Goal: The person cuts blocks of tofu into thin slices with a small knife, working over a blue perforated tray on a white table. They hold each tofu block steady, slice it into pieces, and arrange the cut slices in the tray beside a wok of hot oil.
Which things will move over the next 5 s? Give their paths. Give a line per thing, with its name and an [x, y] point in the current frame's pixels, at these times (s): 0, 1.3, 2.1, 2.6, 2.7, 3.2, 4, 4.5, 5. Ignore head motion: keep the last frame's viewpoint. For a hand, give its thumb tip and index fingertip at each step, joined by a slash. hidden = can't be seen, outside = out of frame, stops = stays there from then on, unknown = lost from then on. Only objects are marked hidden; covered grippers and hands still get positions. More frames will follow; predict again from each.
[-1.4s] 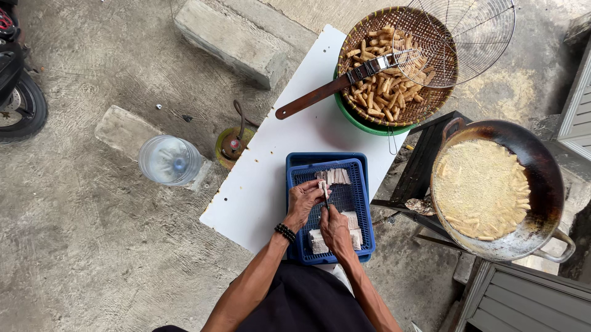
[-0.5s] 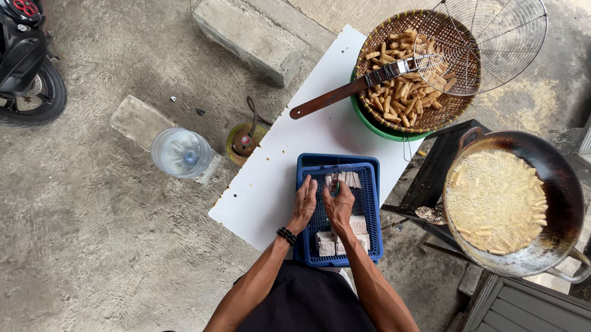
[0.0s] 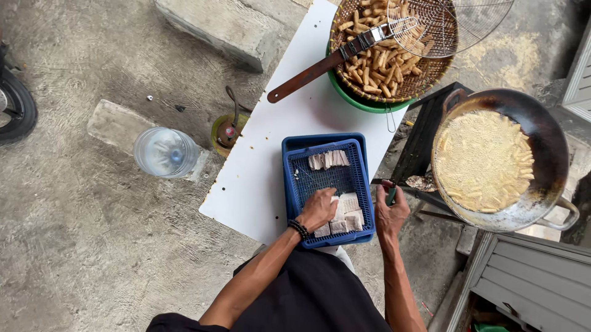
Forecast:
small green-handled knife: [392, 192] [379, 216] [378, 215] [336, 204] [330, 201] [329, 199] [326, 195] [341, 193] [328, 161]
white tofu block: hidden hidden [342, 212] [316, 186] [316, 187] [318, 190] [312, 186] [313, 186] [300, 170]
left hand: [335, 203]/[332, 195] [345, 218]/[344, 212] [349, 218]/[346, 211] [320, 184]/[323, 175] [318, 185]/[322, 173] [321, 188]/[327, 176] [320, 187]/[319, 175] [318, 186]/[320, 177] [307, 167]/[304, 165]
right hand: [380, 187]/[385, 182] [369, 216]/[372, 211] [367, 214]/[369, 208] [334, 210]/[330, 208] [329, 209]/[327, 210] [325, 208]/[326, 210] [323, 204]/[320, 210] [329, 192]/[329, 193] [316, 165]/[324, 159]

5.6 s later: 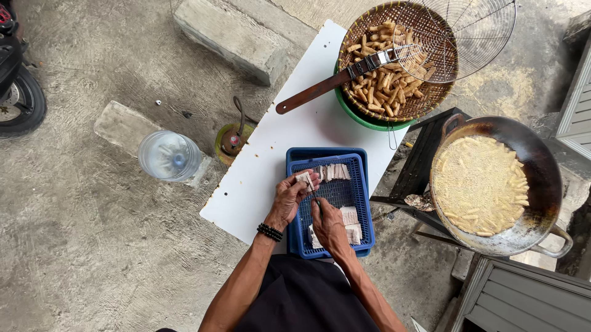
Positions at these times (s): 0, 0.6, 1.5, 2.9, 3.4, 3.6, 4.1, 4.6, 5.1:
small green-handled knife: [314, 194] [318, 198] [322, 196] [320, 198] [322, 198] [320, 199] [341, 188] [346, 177] [328, 198]
white tofu block: [305, 180] [311, 188] [308, 187] [315, 190] [310, 188] [310, 189] [324, 186] [317, 180] [324, 188]
left hand: [307, 181]/[311, 171] [313, 188]/[319, 179] [311, 187]/[312, 179] [317, 188]/[321, 179] [314, 189]/[313, 178] [315, 191]/[313, 180] [327, 190]/[329, 181] [321, 181]/[317, 172] [325, 189]/[325, 179]
right hand: [313, 202]/[312, 204] [314, 205]/[316, 212] [321, 202]/[314, 209] [316, 208]/[318, 215] [321, 206]/[315, 211] [317, 207]/[314, 214] [328, 188]/[332, 188] [334, 181]/[342, 175] [326, 207]/[324, 214]

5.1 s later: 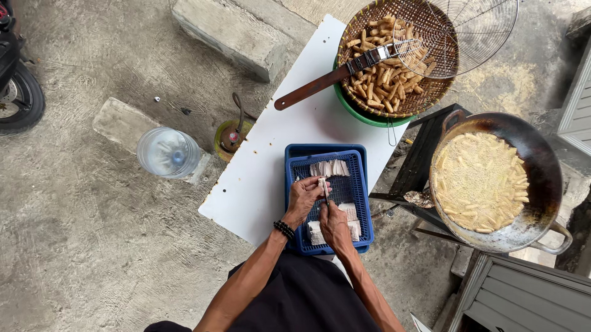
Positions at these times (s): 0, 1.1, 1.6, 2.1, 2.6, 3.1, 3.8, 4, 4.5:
small green-handled knife: [326, 195] [364, 179] [369, 205] [374, 204] [338, 213] [329, 205] [327, 202] [323, 201] [337, 202]
white tofu block: hidden hidden [331, 212] [333, 208] [319, 191] stops
left hand: [323, 185]/[324, 175] [335, 219]/[333, 203] [336, 224]/[337, 214] [333, 212]/[330, 201] [323, 196]/[320, 179] [321, 191]/[326, 179] [319, 193]/[320, 182] stops
right hand: [324, 203]/[323, 211] [355, 178]/[361, 173] [358, 206]/[363, 201] [362, 208]/[364, 204] [332, 215]/[332, 208] [328, 216]/[327, 212] [325, 213]/[316, 217] [322, 212]/[320, 216] [328, 200]/[329, 198]

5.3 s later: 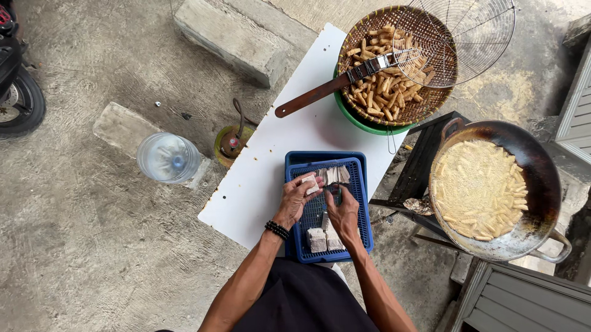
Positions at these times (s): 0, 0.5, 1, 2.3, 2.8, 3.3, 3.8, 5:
small green-handled knife: [338, 186] [323, 196] [325, 199] [345, 172] [326, 196] [326, 198] [330, 195] [352, 179]
left hand: [313, 181]/[315, 173] [318, 187]/[323, 178] [321, 189]/[321, 180] [326, 178]/[319, 175] [317, 182]/[320, 173] [323, 186]/[327, 178] [322, 186]/[322, 177] [326, 181]/[324, 176]
right hand: [329, 192]/[333, 188] [324, 209]/[324, 213] [323, 207]/[313, 213] [331, 175]/[341, 167] [326, 204]/[325, 203] [323, 208]/[324, 212] [328, 205]/[318, 208] [339, 179]/[348, 171]

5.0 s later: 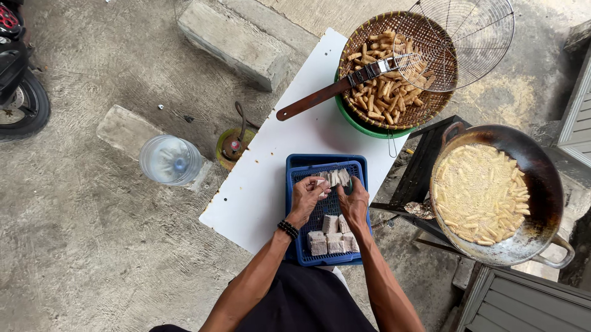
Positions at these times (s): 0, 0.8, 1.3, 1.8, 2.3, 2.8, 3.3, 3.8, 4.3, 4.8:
small green-handled knife: [353, 182] [323, 199] [329, 196] [327, 201] [356, 181] [337, 198] [328, 202] [361, 182] [382, 199] [380, 221]
left hand: [327, 184]/[324, 179] [319, 189]/[325, 178] [320, 188]/[321, 178] [322, 192]/[325, 182] [334, 185]/[333, 177] [322, 187]/[318, 175] [325, 193]/[326, 182] [339, 177]/[340, 172] [348, 224]/[352, 207] [352, 234]/[357, 218]
right hand: [339, 182]/[349, 174] [322, 210]/[321, 218] [327, 208]/[319, 211] [326, 210]/[320, 218] [342, 181]/[345, 182] [335, 202]/[332, 201] [326, 211]/[323, 218] [347, 179]/[354, 180] [369, 197]/[376, 192] [367, 220]/[372, 216]

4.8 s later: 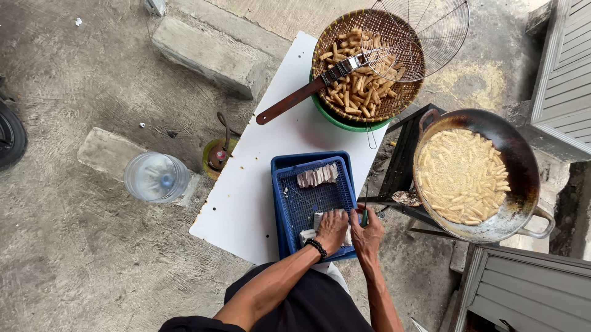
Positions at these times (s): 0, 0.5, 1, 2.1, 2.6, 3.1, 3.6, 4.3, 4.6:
small green-handled knife: [366, 209] [362, 213] [335, 216] [319, 205] [310, 208] [314, 192] [309, 196] [300, 204] [298, 204]
white tofu block: hidden hidden [312, 196] [304, 199] [299, 202] [296, 201] [280, 189] [290, 193] [290, 196]
left hand: [341, 226]/[344, 210] [341, 221]/[342, 215] [313, 193]/[317, 186] [310, 198]/[311, 191] [306, 201]/[308, 194] [304, 198]/[298, 186] [283, 187]/[282, 180] [293, 193]/[298, 187] [292, 194]/[296, 188]
right hand: [354, 210]/[358, 205] [352, 214]/[357, 208] [330, 217]/[329, 211] [319, 214]/[311, 219] [309, 219]/[305, 226] [302, 198]/[303, 200] [298, 197]/[302, 193] [300, 214]/[302, 216] [297, 212]/[293, 218]

